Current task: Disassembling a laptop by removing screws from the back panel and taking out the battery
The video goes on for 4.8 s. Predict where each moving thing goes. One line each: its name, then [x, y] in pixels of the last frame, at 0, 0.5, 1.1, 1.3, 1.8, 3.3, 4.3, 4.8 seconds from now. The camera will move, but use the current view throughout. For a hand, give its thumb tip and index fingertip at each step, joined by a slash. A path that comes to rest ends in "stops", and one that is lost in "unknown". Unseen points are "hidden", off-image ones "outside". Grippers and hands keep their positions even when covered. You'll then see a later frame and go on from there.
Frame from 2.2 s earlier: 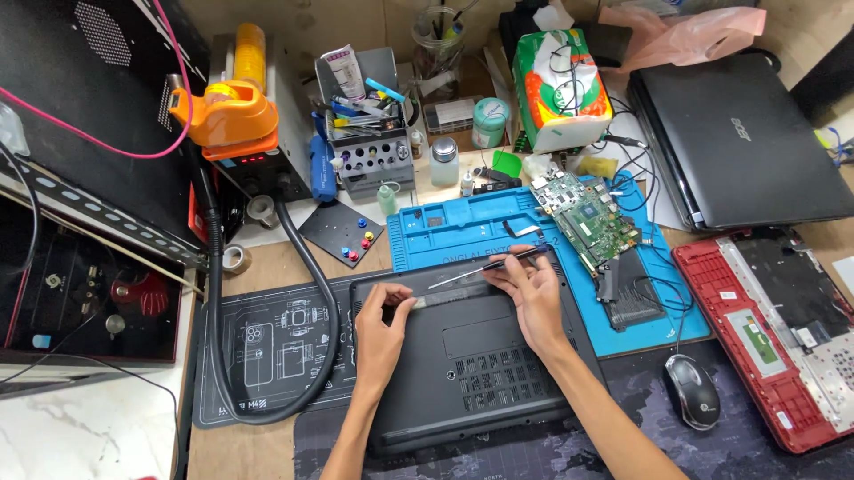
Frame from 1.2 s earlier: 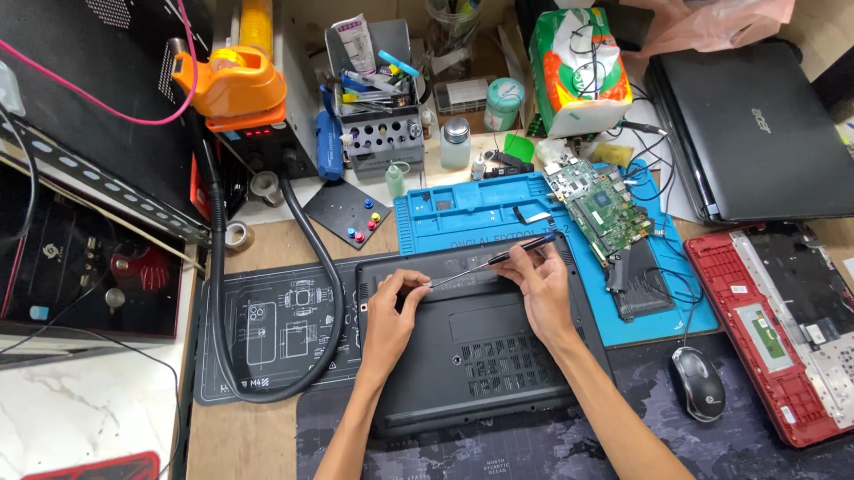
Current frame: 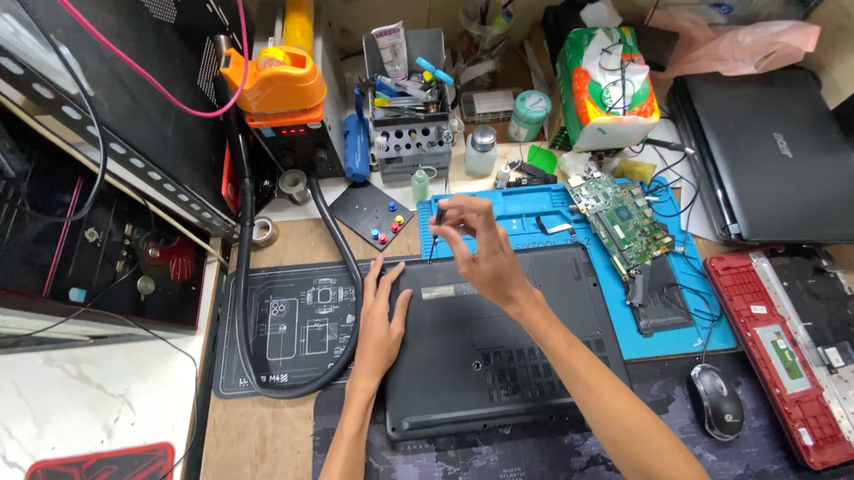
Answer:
black-handled precision screwdriver: [436, 231] [434, 228] [435, 226] [438, 228] [435, 226] [431, 228] [426, 236] [471, 230]
left hand: [407, 291]/[405, 264] [399, 291]/[405, 265] [398, 291]/[409, 270] [399, 293]/[410, 272] [400, 293]/[411, 273] [399, 293]/[410, 272] [387, 291]/[394, 272] [393, 294]/[399, 273]
right hand: [438, 228]/[443, 201] [428, 214]/[429, 195] [428, 216]/[435, 197] [428, 221]/[446, 204] [433, 216]/[436, 202] [428, 216]/[429, 201] [422, 228]/[428, 218] [480, 223]/[497, 204]

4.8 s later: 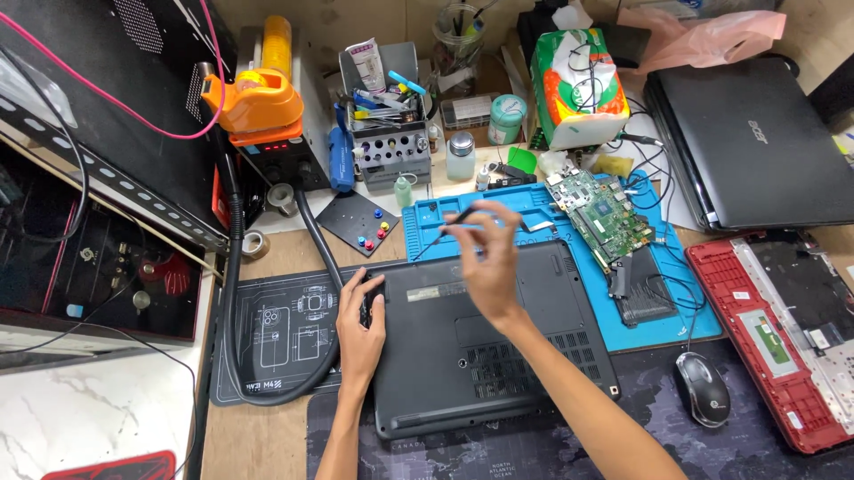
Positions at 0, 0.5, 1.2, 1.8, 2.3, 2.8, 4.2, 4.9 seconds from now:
black-handled precision screwdriver: [444, 232] [497, 264] [496, 269] [460, 227] [374, 179] [370, 165] hidden hidden
left hand: [378, 298]/[383, 278] [386, 279]/[390, 257] [381, 280]/[385, 262] [373, 279]/[383, 263] [372, 279]/[383, 264] [373, 278]/[384, 264] [373, 282]/[383, 266] [380, 340]/[373, 309]
right hand: [453, 225]/[466, 205] [515, 242]/[539, 220] [516, 245]/[536, 223] [463, 198]/[475, 170] [383, 192]/[377, 191] [378, 180]/[367, 179] [469, 291]/[467, 259] [520, 297]/[545, 266]

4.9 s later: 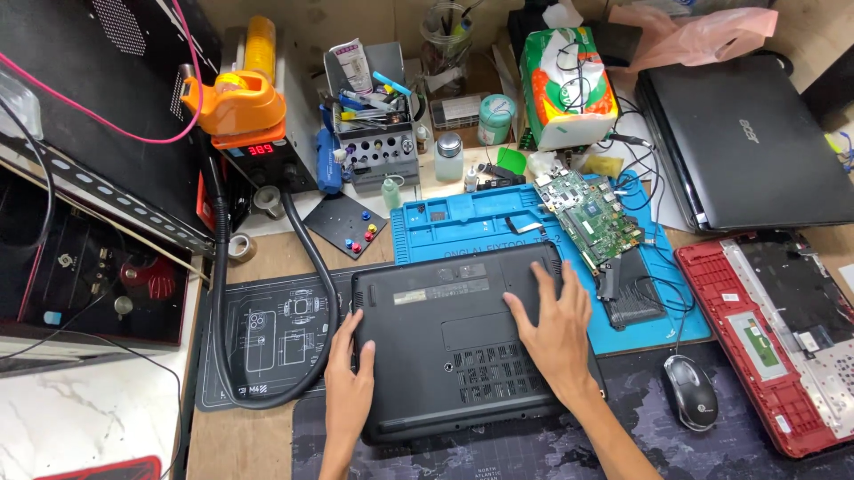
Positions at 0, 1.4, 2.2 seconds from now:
black laptop with vented back panel: [472, 343] [471, 261] [473, 340]
left hand: [368, 343]/[361, 311] [317, 275]/[305, 247] [345, 422]/[334, 391]
right hand: [509, 299]/[535, 266] [600, 244]/[630, 206] [619, 404]/[609, 360]

